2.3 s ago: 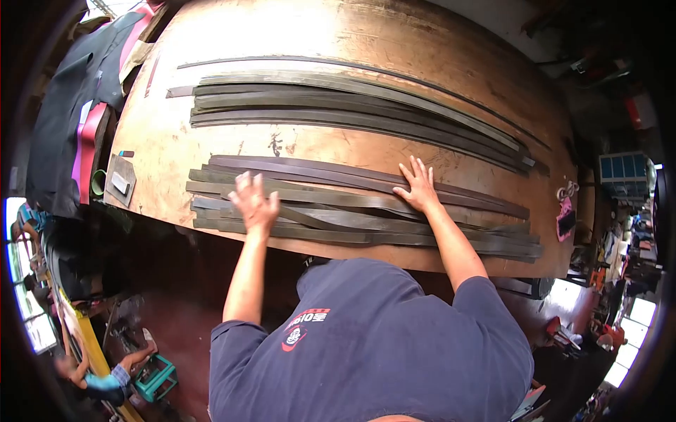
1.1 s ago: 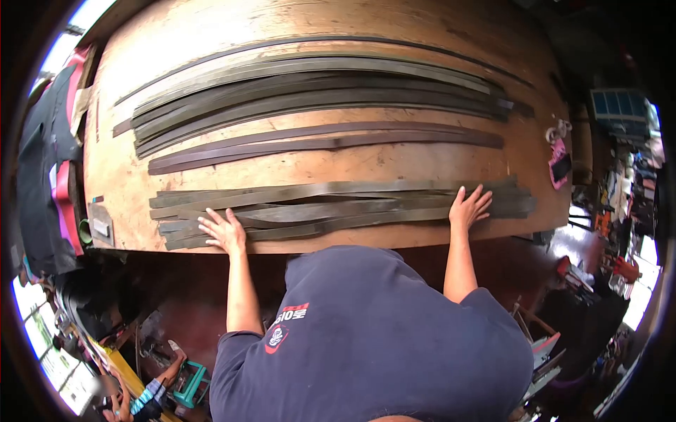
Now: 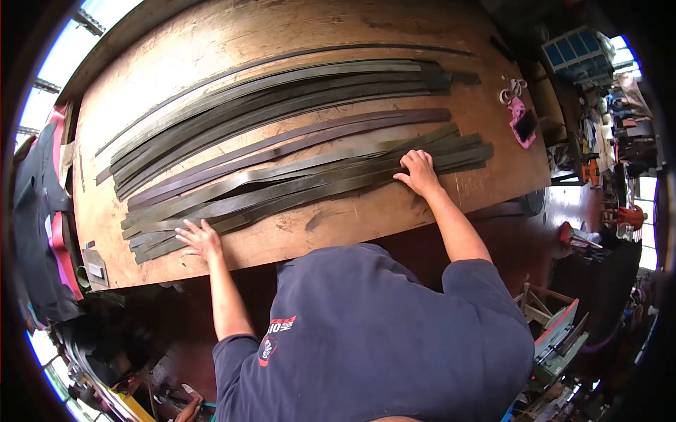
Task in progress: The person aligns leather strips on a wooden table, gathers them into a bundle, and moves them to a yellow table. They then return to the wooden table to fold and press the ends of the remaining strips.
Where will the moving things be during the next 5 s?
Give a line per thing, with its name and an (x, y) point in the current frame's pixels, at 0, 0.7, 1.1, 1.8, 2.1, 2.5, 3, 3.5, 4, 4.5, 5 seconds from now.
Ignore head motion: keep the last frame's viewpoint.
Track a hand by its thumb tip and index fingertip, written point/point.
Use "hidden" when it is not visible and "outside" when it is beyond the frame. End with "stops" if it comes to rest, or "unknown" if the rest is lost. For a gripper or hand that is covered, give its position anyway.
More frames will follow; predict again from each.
olive leather strip with brown back: (317, 187) (337, 181) (365, 177) (344, 241) (290, 211) (334, 192) (306, 191) (208, 233) (206, 301) (328, 269) (257, 230)
left hand: (205, 219)/(185, 217) (282, 213)/(280, 198) (282, 212)/(278, 197) (293, 218)/(282, 194) (318, 207)/(306, 174) (222, 202)/(234, 199) (170, 248)/(181, 239) unknown
right hand: (397, 175)/(404, 164) (464, 172)/(466, 161) (509, 166)/(511, 161) (565, 215)/(553, 164) (293, 278)/(276, 224) (420, 176)/(433, 159) (448, 162)/(458, 148) (469, 153)/(473, 150) (409, 164)/(414, 133) (519, 239)/(477, 136) (549, 182)/(543, 173)

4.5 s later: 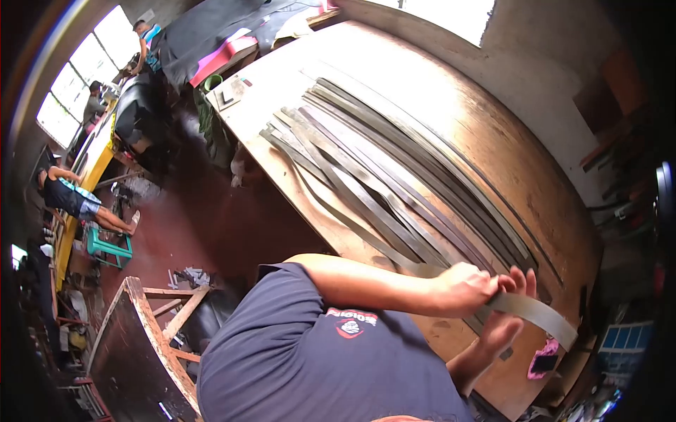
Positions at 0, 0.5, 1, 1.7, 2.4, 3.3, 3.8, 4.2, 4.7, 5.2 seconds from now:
bunch of brown leather strips: (401, 188) (401, 188) (401, 188) (401, 188) (424, 215) (418, 201) (395, 184) (372, 159) (360, 138) (360, 138)
olive leather strip with brown back: (407, 262) (388, 252) (346, 271) (345, 281) (319, 276) stops
tapered olive and brown leather strip: hidden hidden hidden hidden (433, 208) (424, 197) (399, 179) (375, 156) (355, 130) (357, 127)
left hand: (475, 298)/(483, 287) (331, 183)/(333, 183) (256, 142)/(261, 136) (274, 161)/(268, 150) (403, 203)/(409, 195) (408, 197)/(408, 192) (372, 175)/(378, 165) (330, 130)/(324, 114) (322, 124)/(313, 114) (322, 125)/(312, 114)
right hand: (522, 323)/(535, 270) (531, 388)/(533, 378) (485, 376)/(478, 373) (450, 335)/(459, 348) (460, 251)/(465, 244) (469, 252)/(473, 247) (469, 254)/(473, 247) (456, 229)/(468, 225) (325, 121)/(328, 114) (325, 121)/(328, 117)

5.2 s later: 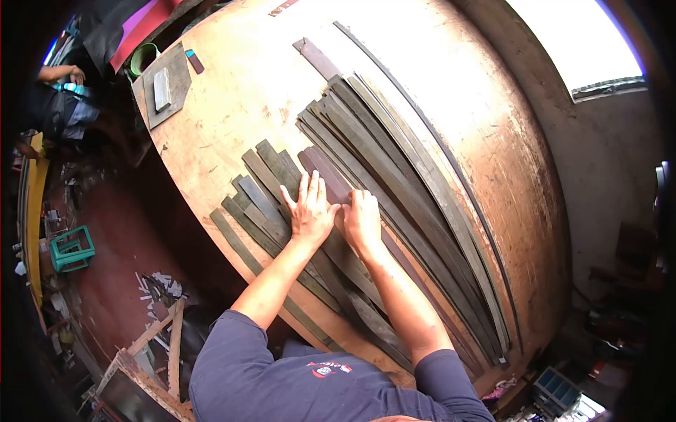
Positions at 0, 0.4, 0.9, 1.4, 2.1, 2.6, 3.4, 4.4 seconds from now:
tapered olive and brown leather strip: (401, 248) (404, 254) (407, 257) (423, 282) (433, 317) (463, 350) (426, 281) (428, 306)
left hand: (338, 207)/(320, 179) (322, 183)/(303, 147) (322, 180)/(300, 142) (323, 178)/(295, 140) (451, 291)/(455, 285) (473, 334)/(488, 333) (330, 180)/(334, 181) (406, 281)/(413, 270)
right hand: (346, 205)/(352, 196) (351, 208)/(353, 202) (363, 204)/(366, 198) (417, 242)/(431, 221) (436, 289)/(430, 285) (478, 331)/(465, 326) (487, 304)/(482, 305) (507, 391)/(506, 384)

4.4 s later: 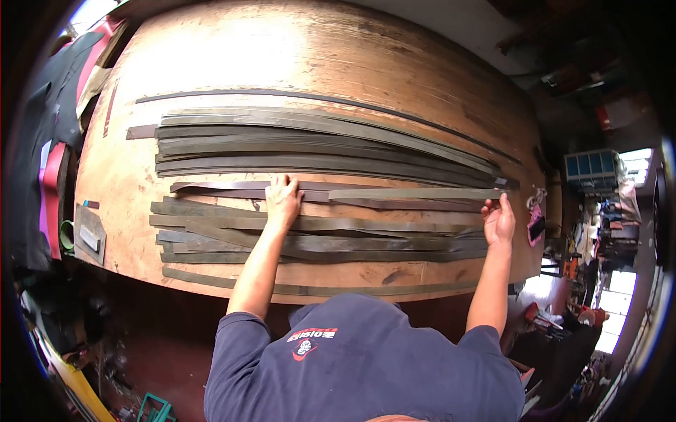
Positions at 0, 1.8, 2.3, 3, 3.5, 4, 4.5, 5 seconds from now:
tapered olive and brown leather strip: (343, 194) hidden hidden (507, 376) (450, 300) (370, 275) (366, 255) (361, 259)

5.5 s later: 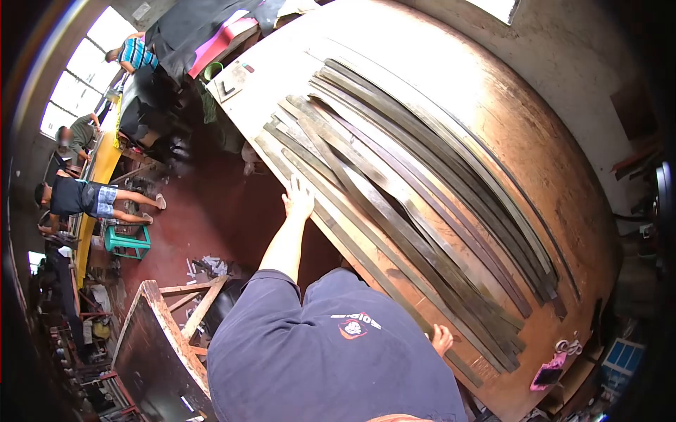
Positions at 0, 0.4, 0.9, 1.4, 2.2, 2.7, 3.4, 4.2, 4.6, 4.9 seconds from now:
tapered olive and brown leather strip: (391, 255) (391, 255) (369, 229) (348, 218) (337, 216) (337, 217) (340, 222) stops
left hand: (313, 193)/(300, 177) (302, 183)/(289, 169) (258, 141)/(247, 138) (256, 135)/(252, 145) (261, 141)/(261, 142) stops
right hand: (428, 336)/(438, 326) (428, 334)/(436, 328) (293, 172)/(297, 163) (278, 155)/(280, 151) (265, 149)/(267, 146) stops

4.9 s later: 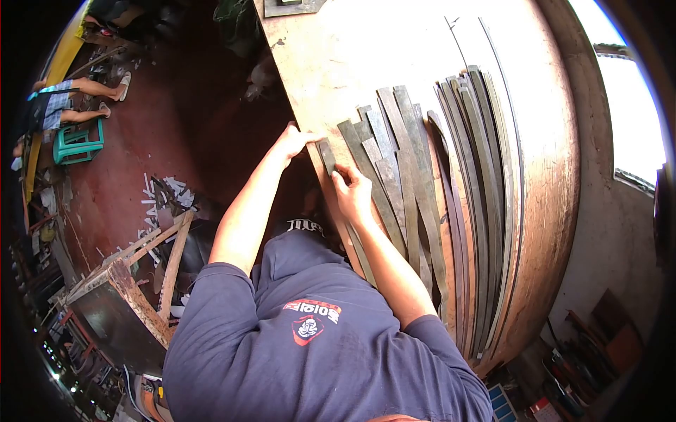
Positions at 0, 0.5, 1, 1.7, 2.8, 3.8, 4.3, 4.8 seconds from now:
tapered olive and brown leather strip: (373, 270) (373, 271) (374, 272) (378, 276) (381, 288) (375, 293) (378, 302) (389, 306)
left hand: (322, 135)/(314, 125) (322, 136)/(316, 125) (324, 137)/(317, 125) (332, 154)/(301, 125) (333, 152)/(307, 126) (324, 206)/(343, 181) (333, 162)/(326, 138) (332, 159)/(324, 139)
right hand: (334, 173)/(337, 165) (333, 173)/(337, 169) (334, 173)/(337, 169) (340, 189)/(350, 176) (344, 204)/(346, 190) (342, 202)/(347, 190) (342, 200)/(348, 186) (353, 229)/(358, 208)

